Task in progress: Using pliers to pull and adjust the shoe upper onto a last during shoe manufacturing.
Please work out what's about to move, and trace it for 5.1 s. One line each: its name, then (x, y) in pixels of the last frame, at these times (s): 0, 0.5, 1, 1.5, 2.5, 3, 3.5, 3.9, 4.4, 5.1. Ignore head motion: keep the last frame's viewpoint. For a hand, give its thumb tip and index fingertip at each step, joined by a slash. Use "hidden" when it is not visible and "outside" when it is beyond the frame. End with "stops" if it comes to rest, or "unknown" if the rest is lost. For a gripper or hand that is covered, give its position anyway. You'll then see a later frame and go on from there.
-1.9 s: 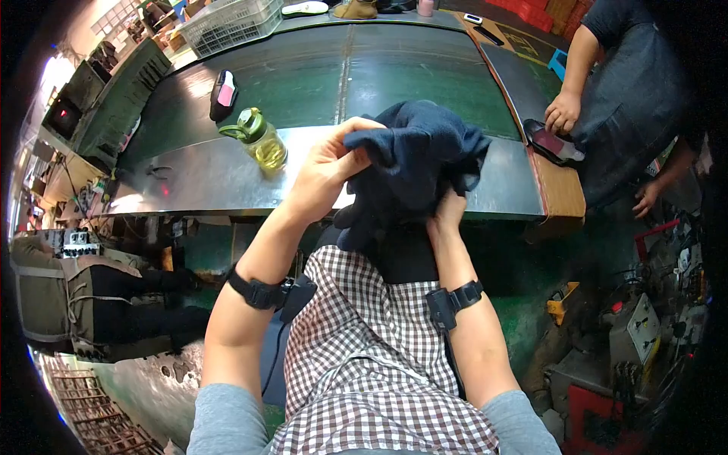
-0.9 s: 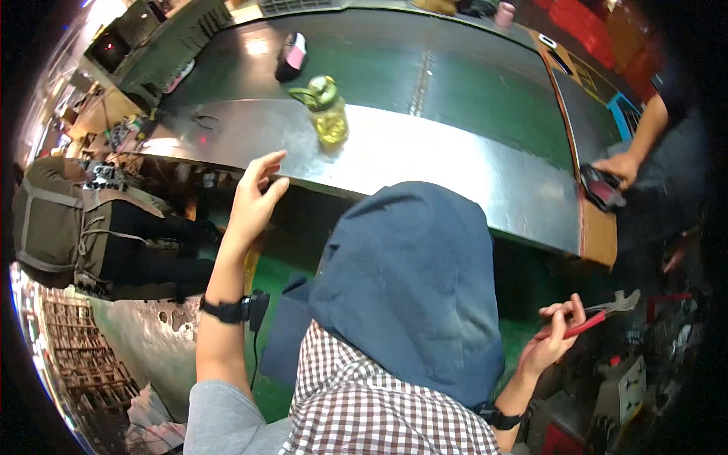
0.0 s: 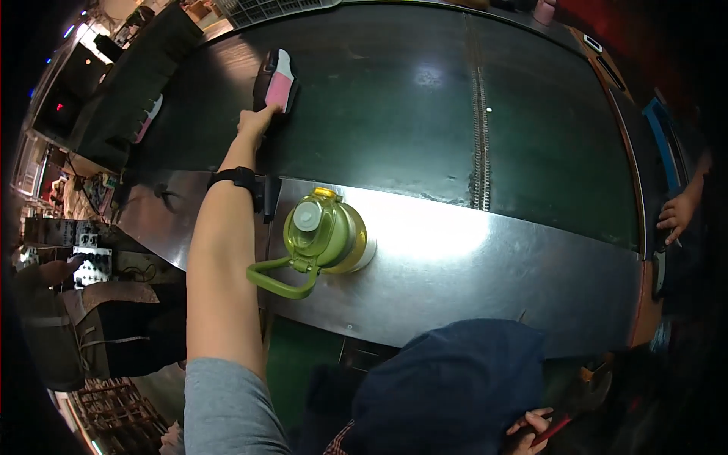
red-handled lasting pliers: (569, 415) (542, 392) (549, 426) (519, 434) (520, 430) (514, 434) (513, 429) (514, 435) outside outside
black shoe on last, pink and white insole: (274, 83) (178, 169) outside outside outside outside outside outside outside outside
left hand: (281, 107)/(246, 112) (152, 220)/(160, 208) outside/(420, 397) outside/(457, 427) outside/(436, 437) outside/(434, 434) outside/(432, 432) outside/(429, 435) outside/(503, 410) outside/(509, 430)
right hand: (527, 437)/(528, 413) (504, 412)/(503, 398) outside/(492, 436) outside/(502, 436) outside/(500, 435) outside/(498, 435) outside/(492, 437) outside/(493, 439) outside outside

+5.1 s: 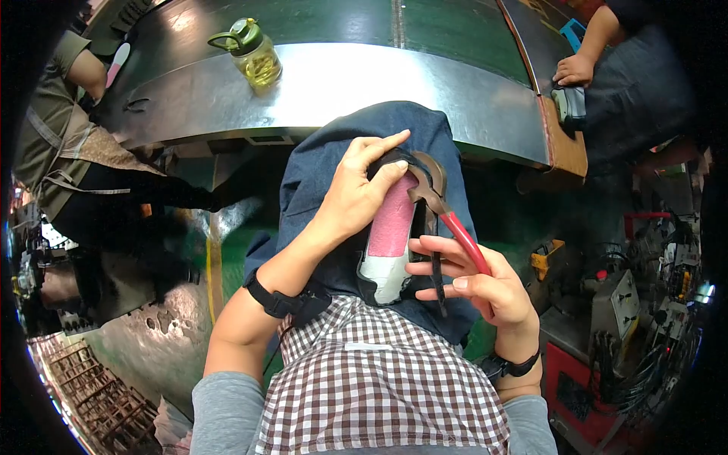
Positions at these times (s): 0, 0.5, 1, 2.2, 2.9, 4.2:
red-handled lasting pliers: (441, 210) (434, 210) (421, 215) (454, 331) (438, 319) (375, 213)
black shoe on last, pink and white insole: (390, 225) (387, 229) (384, 232) (396, 271) (342, 262) (355, 290)
left hand: (397, 167)/(403, 134) (393, 185)/(393, 129) (389, 212)/(380, 130) (402, 291)/(342, 220) (340, 307)/(329, 196) (361, 314)/(367, 234)
right hand: (456, 286)/(426, 234) (453, 279)/(418, 237) (430, 266)/(420, 278) (426, 317)/(416, 310) (413, 305)/(411, 296) (368, 329)/(370, 230)

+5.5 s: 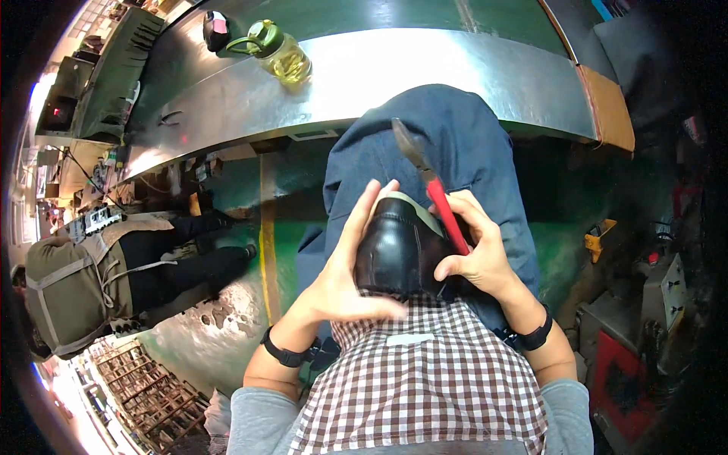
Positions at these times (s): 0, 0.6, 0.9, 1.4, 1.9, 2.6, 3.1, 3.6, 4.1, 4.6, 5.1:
red-handled lasting pliers: (430, 179) (430, 146) (423, 150) (440, 157) (419, 188) (406, 202) (588, 146) (619, 102) (614, 126) (523, 138) (530, 141)
black shoe on last, pink and white insole: (400, 250) (411, 218) (406, 218) (397, 223) (376, 254) (376, 261) (522, 161) (585, 112) stops
left hand: (408, 306)/(370, 176) (407, 231)/(377, 150) (385, 232)/(377, 155) (372, 236)/(363, 171) (343, 240)/(342, 213) (363, 281)/(341, 226) (434, 250)/(369, 125) (402, 192)/(380, 144) (396, 205)/(394, 169) (400, 199)/(399, 169) (401, 196)/(401, 168)
right hand: (429, 291)/(429, 203) (433, 209)/(432, 176) (416, 216)/(429, 179) (429, 228)/(439, 180) (409, 271)/(411, 221) (406, 281)/(405, 232) (568, 180)/(557, 163) (604, 102)/(610, 111) (591, 135)/(594, 131) (499, 168)/(496, 164) (505, 163)/(504, 160)

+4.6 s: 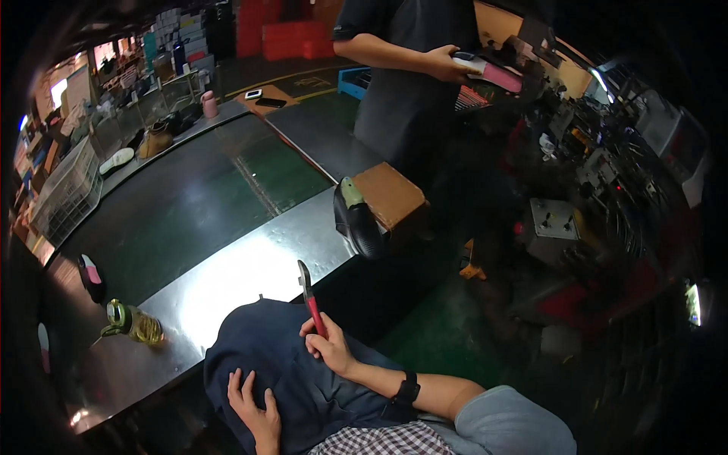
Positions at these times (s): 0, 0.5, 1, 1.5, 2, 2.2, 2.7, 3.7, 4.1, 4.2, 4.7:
red-handled lasting pliers: (311, 299) (320, 294) (336, 291) (332, 288) (327, 292) (315, 295) (314, 292) (276, 344) (262, 338) (269, 335) (312, 369)
black shoe on last, pink and white insole: (91, 278) (91, 278) (91, 278) (91, 278) (97, 271) (101, 268) (82, 359) (280, 415) (279, 405) (285, 403) (288, 405)
left hand: (267, 396)/(251, 377) (266, 394)/(251, 377) (276, 384)/(261, 368) (103, 338)/(92, 345) (105, 270)/(85, 288) (105, 276)/(95, 288) (75, 395)/(80, 384) (253, 394)/(242, 366) (238, 370)/(239, 358) (243, 369)/(241, 355) (252, 369)/(252, 353)
right hand: (309, 334)/(306, 332) (314, 324)/(312, 322) (334, 313)/(330, 308) (331, 314)/(327, 309) (323, 327)/(323, 305) (311, 329)/(308, 313) (312, 323)/(309, 316) (286, 402)/(284, 371) (284, 374)/(280, 364) (287, 371)/(287, 362) (363, 408)/(338, 402)

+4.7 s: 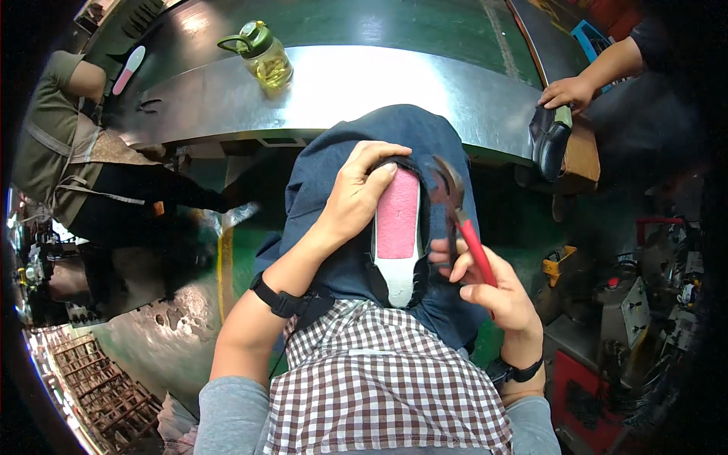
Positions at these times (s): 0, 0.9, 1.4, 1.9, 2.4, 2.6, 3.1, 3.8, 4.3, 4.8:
red-handled lasting pliers: (458, 216) (446, 215) (436, 208) (431, 227) (495, 226) (459, 235) (451, 243) (431, 250) (434, 204) (437, 185)
black shoe on last, pink and white insole: (398, 231) (401, 237) (399, 233) (394, 222) (408, 266) (396, 292) (394, 322) (395, 314) (380, 239) (385, 233)
left hand: (391, 168)/(405, 152) (402, 176)/(412, 149) (401, 212)/(399, 135) (398, 218)/(391, 133) (388, 343)/(391, 208) (345, 369)/(387, 229) (391, 361)/(406, 276) (392, 338)/(406, 282) (389, 282)/(370, 188) (400, 230)/(379, 168)
right hand: (464, 293)/(450, 267) (463, 281)/(436, 252) (445, 254)/(447, 266) (412, 271)/(415, 264) (477, 298)/(455, 254) (451, 342)/(422, 248) (422, 361)/(410, 270) (403, 329)/(406, 277) (397, 305)/(415, 226) (422, 258)/(422, 209)

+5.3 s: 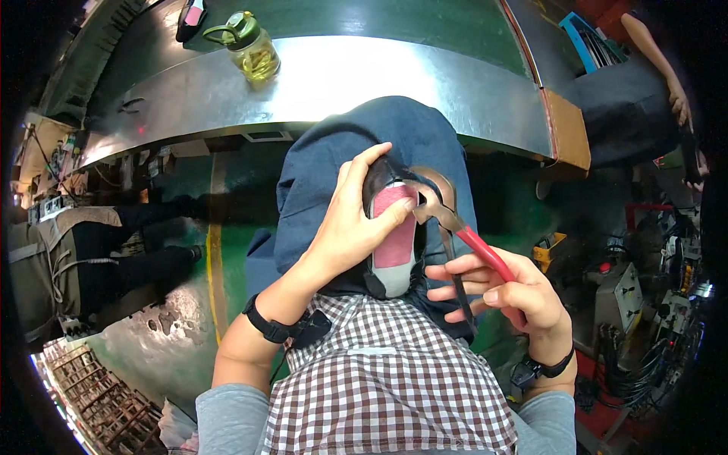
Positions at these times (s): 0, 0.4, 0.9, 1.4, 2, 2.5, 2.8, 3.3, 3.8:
red-handled lasting pliers: (453, 224) (451, 219) (435, 234) (431, 301) (497, 284) (435, 247) (431, 243) (433, 254) (515, 281)
black shoe on last, pink and white insole: (391, 227) (396, 230) (393, 229) (383, 242) (370, 257) (386, 232) (388, 233) (396, 225) (381, 316)
left hand: (399, 205)/(386, 148) (409, 208)/(391, 146) (402, 221)/(382, 141) (394, 278)/(337, 174) (385, 296)/(350, 199) (392, 233)/(366, 153) (398, 235)/(367, 151) (400, 242)/(364, 152) (386, 341)/(351, 245)
right hand: (490, 301)/(448, 256) (485, 287)/(447, 253) (426, 281)/(429, 272) (428, 323)/(432, 306) (491, 332)/(460, 303) (445, 303)/(424, 269) (436, 288)/(429, 285) (420, 291)/(422, 280) (505, 324)/(488, 306)

